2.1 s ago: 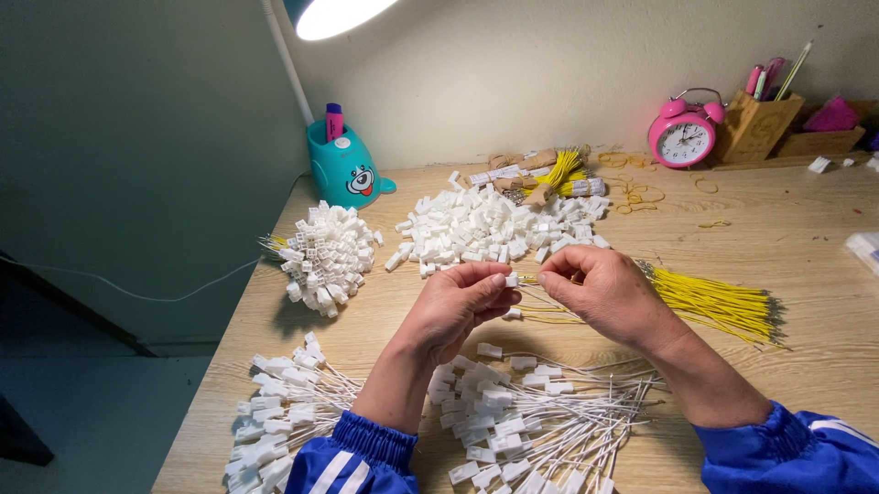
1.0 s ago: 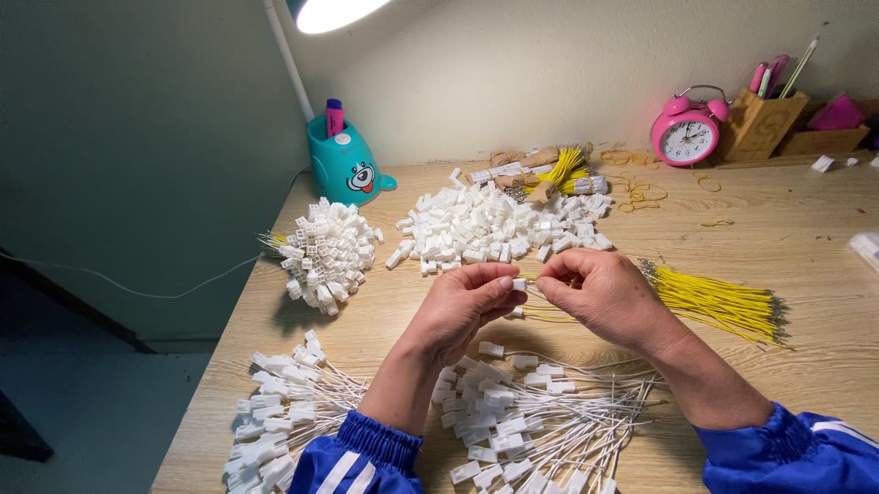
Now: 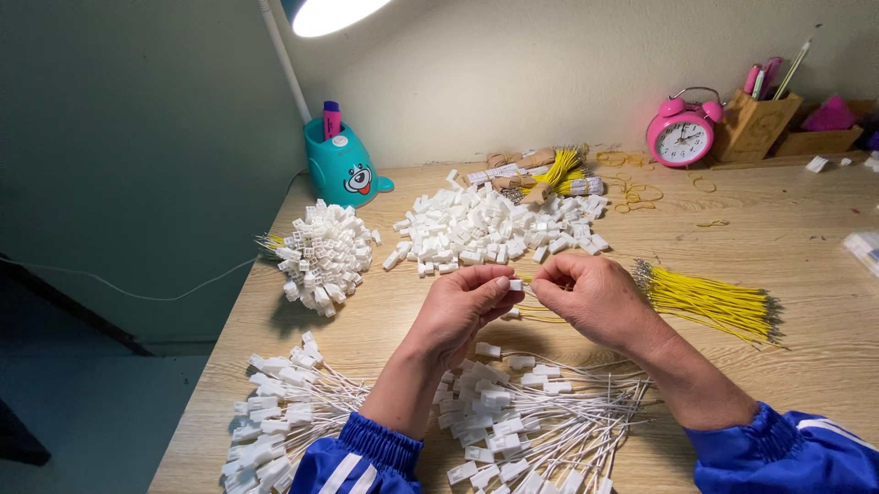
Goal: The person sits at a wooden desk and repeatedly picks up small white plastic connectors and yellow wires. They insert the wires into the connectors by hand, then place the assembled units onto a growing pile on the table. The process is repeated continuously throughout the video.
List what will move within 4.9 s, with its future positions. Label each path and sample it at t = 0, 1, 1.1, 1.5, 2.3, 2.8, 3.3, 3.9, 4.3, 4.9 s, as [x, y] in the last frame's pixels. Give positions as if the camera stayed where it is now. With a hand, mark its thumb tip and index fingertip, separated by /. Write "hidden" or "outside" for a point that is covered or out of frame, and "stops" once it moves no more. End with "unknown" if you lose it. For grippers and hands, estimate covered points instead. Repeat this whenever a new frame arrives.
white plastic connector with white wire: [515, 285] [519, 288] [518, 288] [519, 289] [517, 288] [518, 288] [518, 287] [509, 302] stops
yellow wire: [530, 284] [530, 287] [528, 287] [529, 288] [528, 286] [527, 286] [527, 286] [528, 302] [542, 302] [565, 302]
left hand: [510, 280]/[512, 270] [514, 283]/[515, 273] [513, 283]/[515, 273] [513, 285]/[515, 274] [511, 284]/[513, 273] [511, 284]/[512, 274] [512, 283]/[513, 272] [511, 304]/[513, 292] [498, 299]/[505, 288] [485, 356]/[492, 348]
right hand: [534, 287]/[538, 290] [532, 286]/[534, 288] [531, 288]/[534, 288] [531, 287]/[532, 289] [533, 285]/[529, 285] [532, 288]/[530, 288] [531, 286]/[527, 287] [541, 305]/[540, 302] [522, 331]/[525, 331] [660, 271]/[650, 271]

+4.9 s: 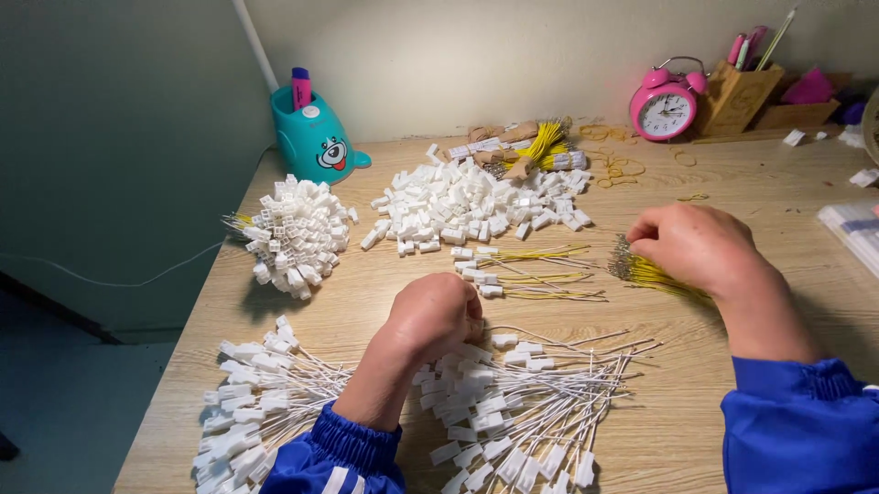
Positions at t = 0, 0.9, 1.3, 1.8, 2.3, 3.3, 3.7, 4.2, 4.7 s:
white plastic connector with white wire: [479, 327] [500, 268] [504, 263] [500, 263] [500, 265] [503, 266] stops
yellow wire: hidden [647, 230] [531, 254] [521, 258] stops
left hand: [467, 335]/[474, 326] [501, 274]/[503, 261] [504, 263]/[505, 250] [495, 261]/[500, 251] [493, 263]/[502, 252] [497, 263]/[503, 250] stops
right hand: [641, 246]/[632, 246] [665, 229]/[655, 238] [543, 247]/[537, 247] [529, 261]/[529, 260] [534, 263]/[534, 267] [529, 265]/[528, 265] stops

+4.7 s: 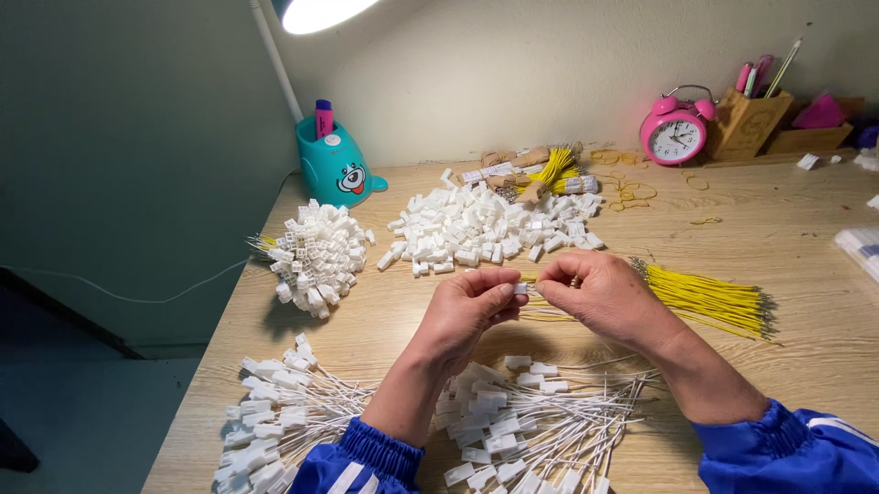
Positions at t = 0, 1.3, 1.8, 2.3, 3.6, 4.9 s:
white plastic connector with white wire: [521, 288] [521, 290] [518, 290] [518, 287] [513, 302] [502, 304]
yellow wire: [536, 285] [532, 289] [526, 289] [527, 286] [527, 299] [563, 307]
white plastic connector with white wire: [518, 362] [518, 362] [518, 362] [518, 362] [518, 362] [508, 348]
left hand: [513, 287]/[518, 274] [513, 289]/[518, 278] [511, 288]/[514, 276] [511, 284]/[516, 274] [511, 303]/[516, 291] [510, 356]/[517, 342]
right hand: [536, 288]/[537, 290] [533, 290]/[534, 289] [528, 294]/[530, 294] [530, 282]/[532, 285] [535, 299]/[533, 302] [656, 262]/[653, 265]

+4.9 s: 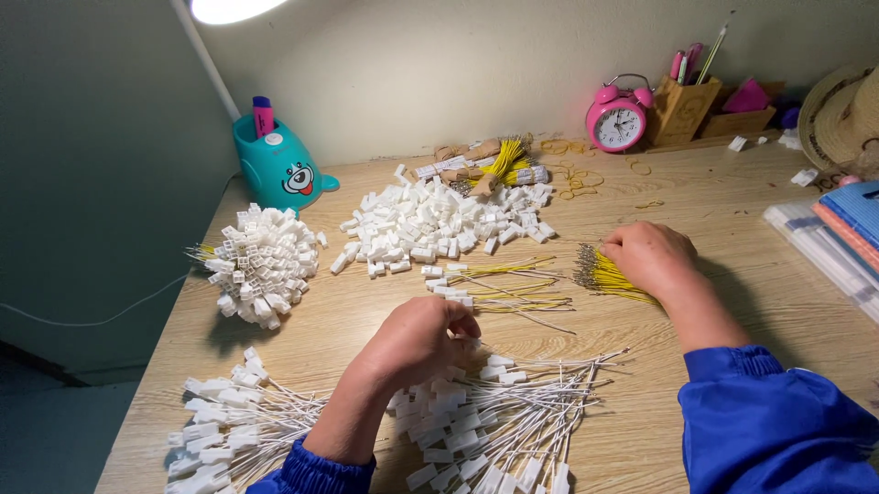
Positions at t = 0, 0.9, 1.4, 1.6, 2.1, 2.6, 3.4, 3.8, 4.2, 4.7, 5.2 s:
white plastic connector with white wire: [467, 343] [455, 286] [446, 291] [449, 289] [464, 276] [465, 277] [472, 279] stops
yellow wire: hidden [512, 247] [480, 274] [479, 270] [481, 269] [485, 274] stops
left hand: [470, 351]/[476, 336] [483, 276]/[487, 265] [473, 275]/[475, 273] [467, 269]/[471, 272] [460, 265]/[468, 263] [460, 269]/[466, 264] [466, 273]/[473, 268] stops
right hand: [606, 247]/[604, 250] [523, 239]/[510, 243] [485, 282]/[488, 285] [485, 268]/[487, 273] [491, 272]/[489, 271] [493, 275]/[501, 279] [494, 274]/[501, 277] [492, 279]/[495, 280] [488, 280]/[492, 281] stops

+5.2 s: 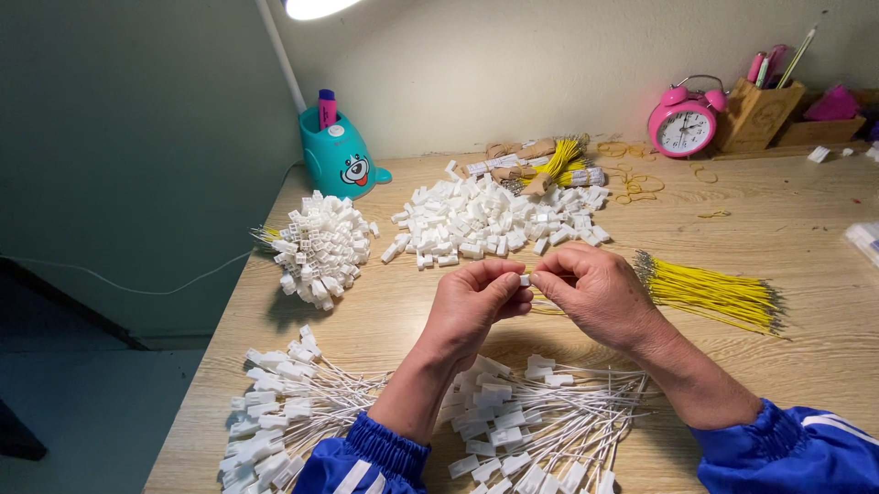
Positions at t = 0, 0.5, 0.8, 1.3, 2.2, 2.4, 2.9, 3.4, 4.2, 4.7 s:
white plastic connector with white wire: [525, 280] [525, 279] [510, 291] hidden hidden hidden hidden hidden hidden hidden
yellow wire: [533, 279] [534, 278] [529, 290] [554, 293] hidden hidden hidden hidden hidden hidden
white plastic connector with white wire: [541, 362] [541, 362] [541, 362] [540, 361] [530, 286] [536, 284] [514, 272] [512, 267] [514, 272] [524, 281]
yellow wire: hidden hidden hidden hidden hidden hidden hidden hidden [623, 215] [539, 274]
left hand: [516, 276]/[521, 267] [518, 276]/[520, 266] [512, 289]/[512, 280] [510, 298]/[511, 285] [515, 255]/[528, 277] [532, 277]/[535, 278] [509, 272]/[514, 266] [505, 269]/[506, 258] [511, 272]/[513, 260] [529, 277]/[528, 271]
right hand: [533, 276]/[536, 279] [537, 278]/[536, 277] [533, 291]/[536, 291] [557, 368]/[569, 368] [548, 293]/[554, 291] [550, 292]/[551, 285] [660, 239]/[652, 239] [662, 260]/[658, 264] [637, 216]/[629, 212] [547, 274]/[549, 276]

